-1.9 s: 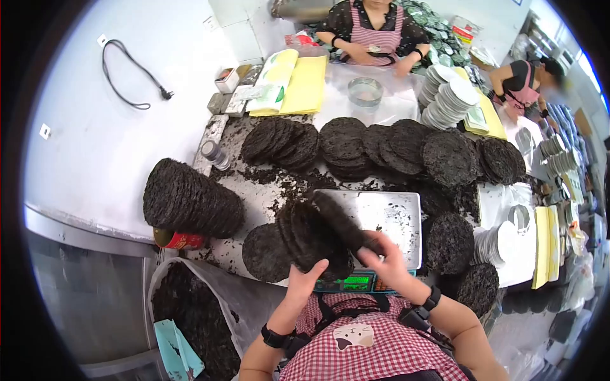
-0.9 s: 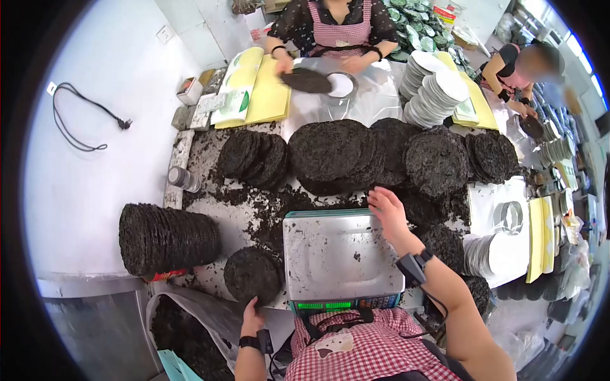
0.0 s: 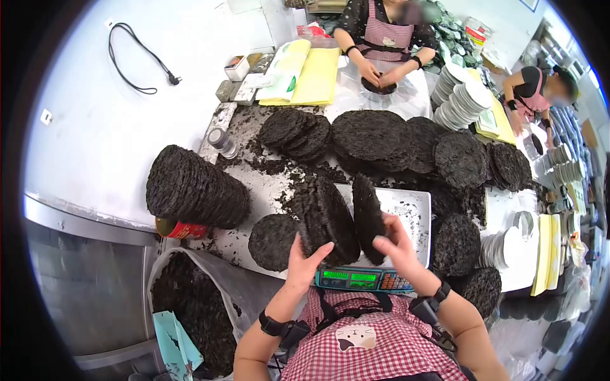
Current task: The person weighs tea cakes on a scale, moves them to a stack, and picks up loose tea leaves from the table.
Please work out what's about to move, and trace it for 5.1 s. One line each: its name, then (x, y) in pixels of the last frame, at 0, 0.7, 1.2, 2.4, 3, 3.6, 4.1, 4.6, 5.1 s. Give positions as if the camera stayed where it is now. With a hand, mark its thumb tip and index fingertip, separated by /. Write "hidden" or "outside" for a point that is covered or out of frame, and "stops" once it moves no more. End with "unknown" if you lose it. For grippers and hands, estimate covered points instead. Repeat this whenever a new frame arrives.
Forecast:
bunch of dark tea cakes: (335, 221) (330, 157) (330, 130) stops
stack of dark tea cakes: (481, 291) hidden hidden (476, 294) (478, 321) (322, 260) (253, 256) (317, 231) (380, 221)
left hand: (330, 243)/(320, 227) (284, 185)/(291, 178) (265, 247)/(255, 250) (440, 272)/(437, 277) (473, 301)/(466, 302) (306, 254)/(313, 245) (244, 284)/(249, 279) (318, 274)/(282, 244) (366, 239)/(347, 204)
right hand: (370, 243)/(378, 228) (360, 152)/(357, 151) (377, 182)/(376, 178) (459, 321)/(477, 311) (460, 352)/(483, 347) (352, 336)/(353, 324) (279, 286)/(260, 271) (331, 281)/(334, 255) (423, 245)/(428, 232)

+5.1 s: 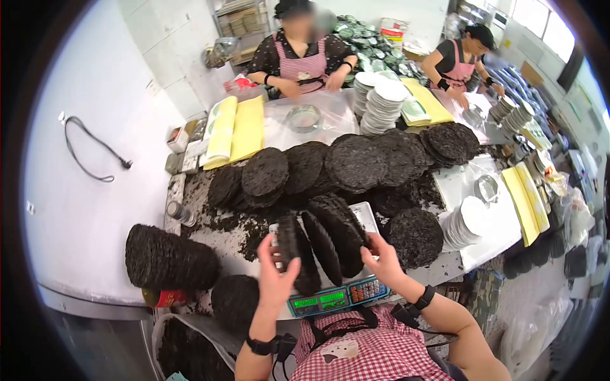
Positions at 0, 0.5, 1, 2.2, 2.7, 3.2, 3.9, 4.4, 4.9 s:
stack of dark tea cakes: (322, 243) (346, 248) (335, 249) (348, 233) (419, 144) stops
stack of dark tea cakes: (238, 303) (238, 303) (238, 303) (238, 303) (241, 301) (231, 298) (235, 291) (290, 248) (313, 230)
left hand: (299, 262)/(273, 237) (334, 251)/(332, 241) (341, 287)/(340, 270) (336, 232)/(330, 225) (246, 303)/(233, 319) (232, 311)/(234, 310) (228, 313)/(227, 316) (281, 280)/(262, 260) (270, 269)/(264, 254)
right hand: (361, 250)/(364, 237) (388, 239)/(390, 232) (366, 258)/(381, 242) (392, 211)/(382, 202) (421, 170)/(419, 170) (357, 212)/(352, 210) (253, 302)/(245, 288) (306, 276)/(304, 247) (364, 216)/(358, 212)

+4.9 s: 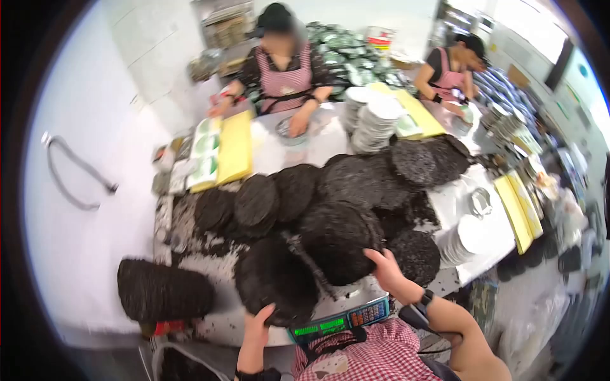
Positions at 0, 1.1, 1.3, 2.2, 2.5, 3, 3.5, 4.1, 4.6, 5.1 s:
stack of dark tea cakes: (310, 259) (262, 271) (282, 278) (474, 146) (474, 157) stops
stack of dark tea cakes: (414, 257) (414, 257) (414, 257) (414, 257) (414, 257) (409, 260) (345, 279) (348, 270) (359, 238) (404, 201)
left hand: (271, 307)/(262, 291) (280, 305)/(259, 288) (295, 316)/(268, 296) (344, 286)/(336, 267) (344, 283)/(338, 266) (363, 305)/(364, 291) (319, 299)/(302, 284) (305, 290)/(290, 279) (324, 271)/(312, 258) (345, 270)/(338, 255)
right hand: (364, 250)/(357, 245) (305, 311)/(297, 268) (342, 303)/(329, 281) (489, 154)/(484, 155) (449, 169)/(447, 168) (425, 275)/(425, 281) (372, 326)/(366, 303) (386, 260)/(382, 258) (387, 205)/(387, 205) (432, 208)/(433, 203)

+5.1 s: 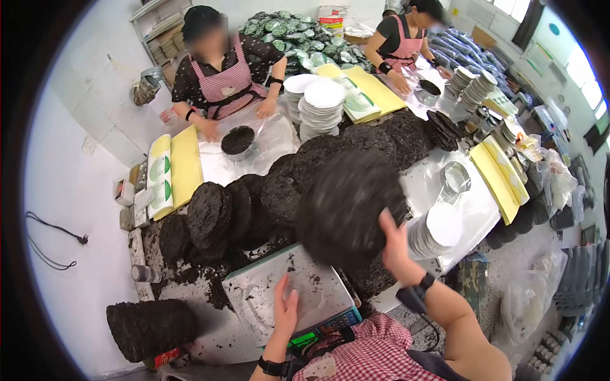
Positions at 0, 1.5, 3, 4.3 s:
stack of dark tea cakes: (351, 208) (420, 130) (420, 130) hidden
short stack of dark tea cakes: (370, 274) (331, 274) (370, 146) hidden
tall stack of dark tea cakes: (152, 330) (152, 330) (152, 330) (223, 345)
left hand: (296, 293)/(286, 277) (285, 327)/(262, 302) (249, 295)/(234, 282) (211, 361)/(216, 358)
right hand: (384, 213)/(388, 203) (353, 311)/(377, 281) (396, 151)/(402, 145) (231, 373)/(203, 367)

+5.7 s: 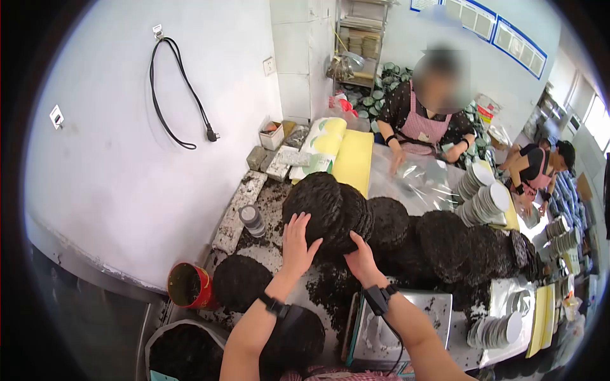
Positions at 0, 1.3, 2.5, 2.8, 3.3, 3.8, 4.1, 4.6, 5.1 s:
bunch of dark tea cakes: (291, 338) (312, 329) (402, 218) stops
bunch of dark tea cakes: hidden (276, 343) (296, 333) (316, 327) (333, 348) (437, 319) (416, 306) (448, 323) (537, 257)
left hand: (320, 240)/(308, 217) (308, 353)/(298, 333) (281, 344)/(272, 340) (299, 356)/(282, 334) (324, 351)/(315, 334) (367, 323)/(365, 306) (375, 319)/(370, 306) (385, 333)/(384, 323) (287, 323)/(271, 318)
right hand: (352, 235)/(347, 228) (332, 351)/(335, 334) (429, 281)/(429, 276) (328, 370)/(333, 339) (351, 356)/(356, 332) (491, 299)/(506, 284) (468, 269)/(482, 256) (440, 325)/(438, 317) (507, 270)/(505, 274)

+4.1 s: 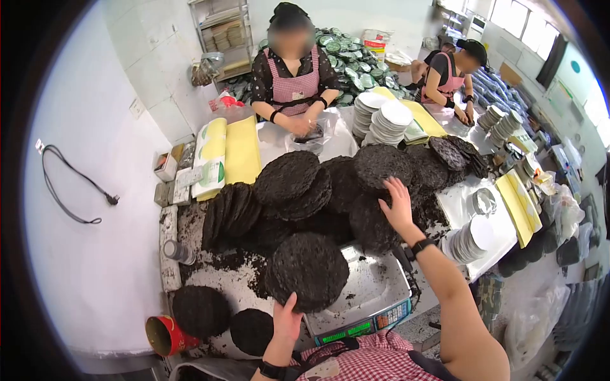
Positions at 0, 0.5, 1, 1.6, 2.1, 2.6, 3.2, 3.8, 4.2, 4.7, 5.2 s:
bunch of dark tea cakes: (307, 271) (355, 276) (450, 156) (431, 161) (431, 161) hidden hidden hidden hidden hidden hidden
thin bunch of dark tea cakes: (253, 331) (253, 331) (254, 331) (258, 343) (254, 345) (363, 184) (377, 163) stops
short stack of dark tea cakes: (201, 311) (201, 311) (201, 311) (201, 311) (201, 311) (201, 311) (252, 315) (250, 315) (306, 306) (371, 276) (387, 265)
left hand: (294, 295)/(288, 283) (317, 304)/(315, 292) (248, 327)/(234, 329) (259, 343)/(255, 356) (256, 356)/(259, 350) (247, 328)/(231, 327) (246, 333)/(242, 327) (265, 346)/(257, 329) (315, 334)/(294, 314) (379, 308)/(352, 295) (399, 292)/(369, 288)
right hand: (383, 201)/(391, 182) (376, 272)/(374, 263) (433, 182)/(437, 186) (418, 177)/(417, 177) (369, 235)/(367, 231) (367, 210)/(363, 203) (353, 265)/(352, 261) (277, 350)/(271, 330) (338, 334)/(342, 312) (460, 237)/(464, 227) (457, 208)/(451, 199)

